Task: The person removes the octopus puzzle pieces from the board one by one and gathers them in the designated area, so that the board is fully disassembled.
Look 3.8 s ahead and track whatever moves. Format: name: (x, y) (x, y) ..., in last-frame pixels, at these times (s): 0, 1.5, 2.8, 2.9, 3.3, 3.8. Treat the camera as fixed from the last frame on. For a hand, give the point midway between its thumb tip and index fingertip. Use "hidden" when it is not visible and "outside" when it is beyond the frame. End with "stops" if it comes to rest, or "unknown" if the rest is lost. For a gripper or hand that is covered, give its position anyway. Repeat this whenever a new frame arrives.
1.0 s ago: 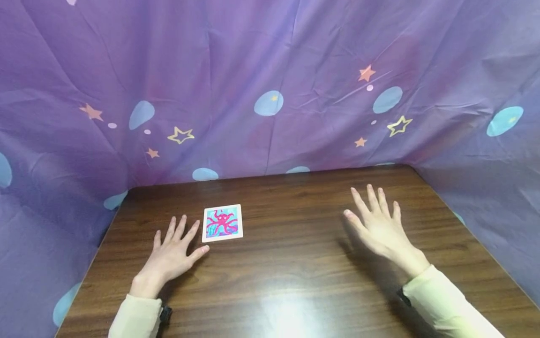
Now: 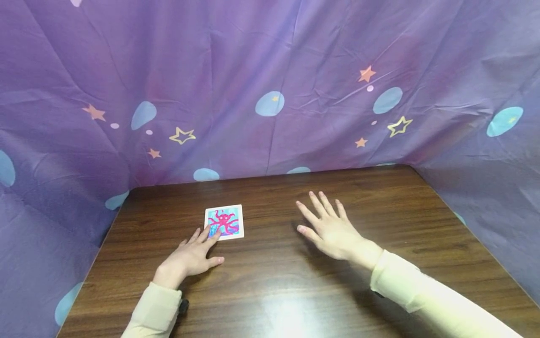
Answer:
right hand: (305, 214) (237, 219) (223, 216) (223, 216) (223, 216) (223, 210)

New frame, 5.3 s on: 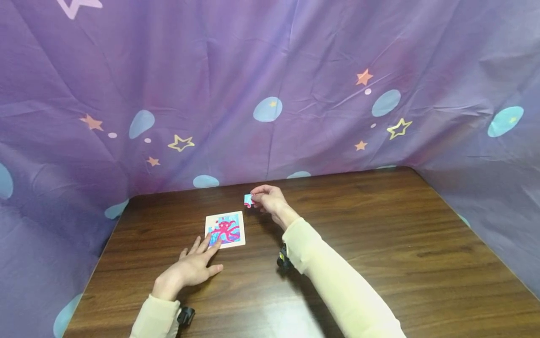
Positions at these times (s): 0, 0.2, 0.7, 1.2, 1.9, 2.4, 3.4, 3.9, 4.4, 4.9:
blue corner puzzle piece with pink tentacle: (249, 200) (259, 199) (283, 199) (290, 201) stops
right hand: (259, 195) (270, 194) (293, 194) (299, 197) (299, 194) (297, 194) (254, 201) (237, 206) (225, 216) (228, 222)

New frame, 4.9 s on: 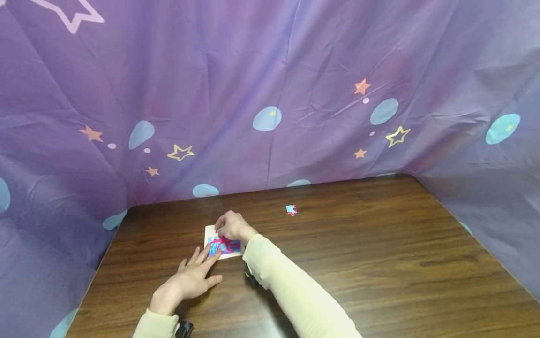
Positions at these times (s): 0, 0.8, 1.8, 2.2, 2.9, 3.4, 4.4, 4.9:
blue and pink edge puzzle piece with tabs: (220, 232) (223, 230) (227, 221) (235, 217) (276, 206) (306, 199) (317, 206) (317, 207)
right hand: (227, 231) (229, 227) (236, 218) (244, 211) (284, 201) (313, 194) (324, 201) (324, 201)

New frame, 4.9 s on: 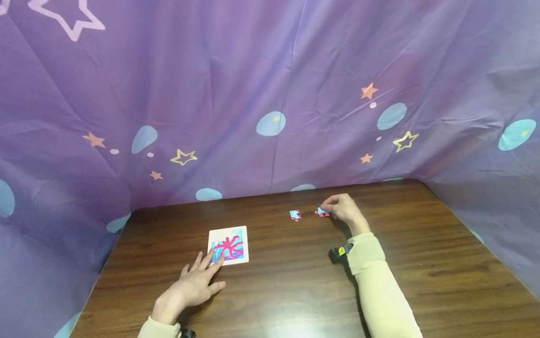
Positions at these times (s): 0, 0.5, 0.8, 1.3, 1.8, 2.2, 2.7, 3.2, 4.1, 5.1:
right hand: (328, 206) (331, 199) (328, 199) (312, 203) (293, 211) (278, 219) (257, 231) (249, 233) (248, 234) (248, 225)

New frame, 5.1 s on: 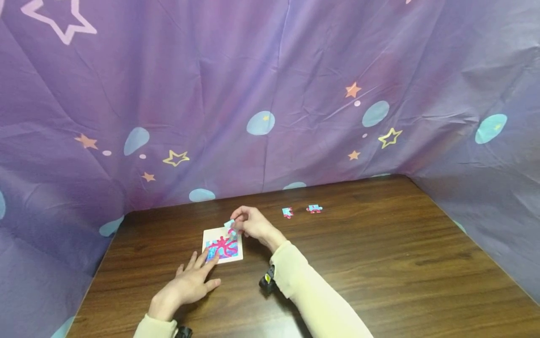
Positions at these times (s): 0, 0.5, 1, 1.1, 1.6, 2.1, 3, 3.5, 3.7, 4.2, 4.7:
light blue corner puzzle piece: (230, 226) (254, 216) (294, 206) (306, 202) (336, 202) (346, 202) (341, 206) stops
right hand: (241, 223) (263, 211) (304, 200) (315, 199) (344, 198) (353, 198) (348, 202) (350, 198) (352, 197) (344, 194) (319, 191)

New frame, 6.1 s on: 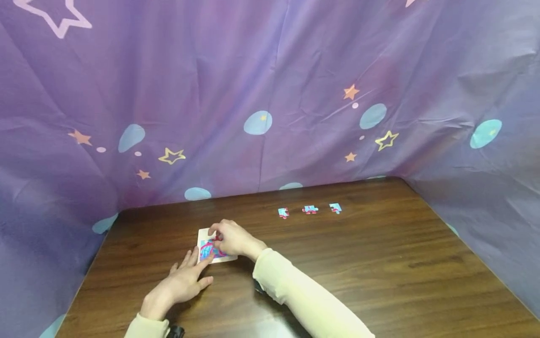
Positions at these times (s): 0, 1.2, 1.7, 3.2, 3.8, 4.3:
edge puzzle piece with pink tentacle stripes: (207, 245) (206, 244) (202, 237) (282, 223) (287, 229) (286, 229)
right hand: (223, 238) (216, 239) (213, 233) (291, 218) (296, 221) (295, 222)

